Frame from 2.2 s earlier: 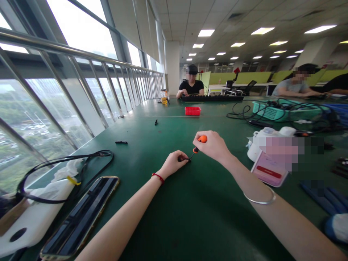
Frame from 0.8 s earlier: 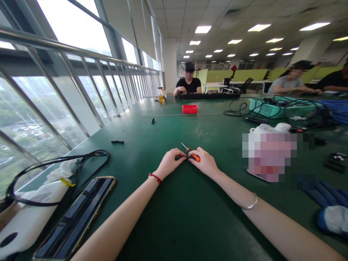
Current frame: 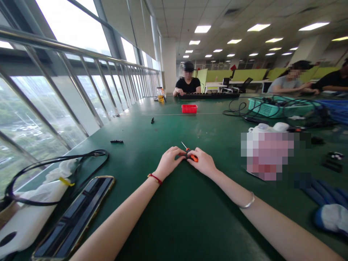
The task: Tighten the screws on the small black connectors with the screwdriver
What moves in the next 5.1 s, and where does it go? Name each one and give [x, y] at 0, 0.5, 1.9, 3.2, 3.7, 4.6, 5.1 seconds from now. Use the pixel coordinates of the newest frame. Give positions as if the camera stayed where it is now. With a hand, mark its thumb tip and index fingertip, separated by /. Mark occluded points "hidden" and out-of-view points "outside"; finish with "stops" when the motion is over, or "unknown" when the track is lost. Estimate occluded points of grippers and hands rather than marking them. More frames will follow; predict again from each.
orange and black screwdriver: [190, 153] [190, 153] [193, 151] [193, 152] [202, 148] [202, 170] [202, 170]
small black connector: [182, 155] [182, 157] [121, 162] [124, 162] [168, 164] [176, 166] [177, 166]
left hand: [184, 157]/[186, 156] [185, 160]/[186, 158] [126, 160]/[124, 162] [126, 162]/[124, 163] [170, 166]/[173, 164] [178, 167]/[182, 166] [179, 168]/[182, 166]
right hand: [188, 160]/[188, 158] [189, 159]/[188, 158] [193, 156]/[190, 157] [192, 158]/[190, 157] [201, 147]/[199, 149] [203, 171]/[200, 173] [203, 171]/[200, 173]

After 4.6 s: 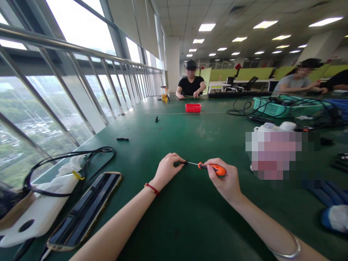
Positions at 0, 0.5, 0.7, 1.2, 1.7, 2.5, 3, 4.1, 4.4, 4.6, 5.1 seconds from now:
right hand: [208, 167]/[205, 169] [207, 167]/[205, 170] [207, 166]/[206, 169] [205, 166]/[205, 162] [205, 168]/[207, 159] [204, 167]/[205, 158] [204, 166]/[209, 152] [203, 167]/[205, 157] [205, 168]/[204, 174] [203, 170]/[201, 175] [200, 170]/[200, 171]

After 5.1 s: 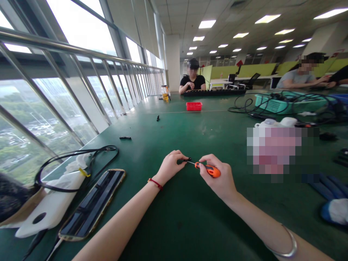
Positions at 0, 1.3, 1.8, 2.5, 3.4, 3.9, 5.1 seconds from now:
orange and black screwdriver: [203, 167] [193, 136] [194, 137] [201, 131] [200, 151] stops
small black connector: [184, 160] [190, 155] [190, 156] [190, 156] [187, 156] stops
left hand: [185, 162]/[189, 160] [191, 158]/[192, 157] [194, 157]/[191, 157] [191, 158]/[192, 157] stops
right hand: [201, 166]/[200, 166] [187, 128]/[192, 133] [190, 132]/[192, 131] [194, 129]/[191, 129] [193, 157]/[192, 156] stops

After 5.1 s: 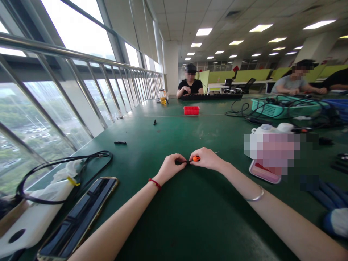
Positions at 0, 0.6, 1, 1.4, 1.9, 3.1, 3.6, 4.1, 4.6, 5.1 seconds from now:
orange and black screwdriver: [200, 157] [201, 155] [206, 145] [203, 147] [202, 148] [202, 149] [198, 153] stops
right hand: [192, 164]/[190, 163] [196, 159]/[189, 157] [205, 134]/[206, 143] [203, 138]/[206, 147] [202, 139]/[205, 148] [203, 140]/[205, 148] [192, 150]/[195, 154] [196, 145]/[198, 150] stops

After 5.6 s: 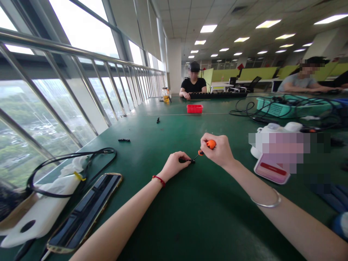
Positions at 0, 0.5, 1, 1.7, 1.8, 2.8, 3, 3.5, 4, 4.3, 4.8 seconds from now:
right hand: [202, 144]/[204, 149] [197, 141]/[201, 147] [201, 139]/[202, 141] [200, 139]/[202, 141] [199, 142]/[202, 139] [203, 141]/[203, 137] [201, 137]/[206, 146] [204, 142]/[203, 136] [202, 139]/[207, 146] [203, 138]/[206, 141] [204, 136]/[204, 139]

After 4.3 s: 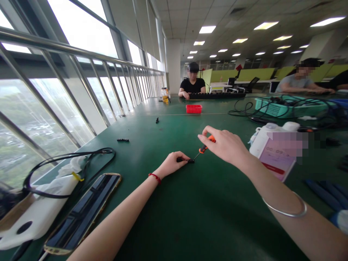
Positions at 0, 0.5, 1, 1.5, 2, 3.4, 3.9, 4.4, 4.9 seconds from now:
right hand: [202, 138]/[206, 140] [203, 136]/[203, 139] [201, 138]/[202, 139] [199, 139]/[200, 142] [199, 139]/[203, 138] [200, 136]/[204, 143] [201, 140]/[202, 133] [199, 137]/[203, 142] [199, 142]/[200, 135]

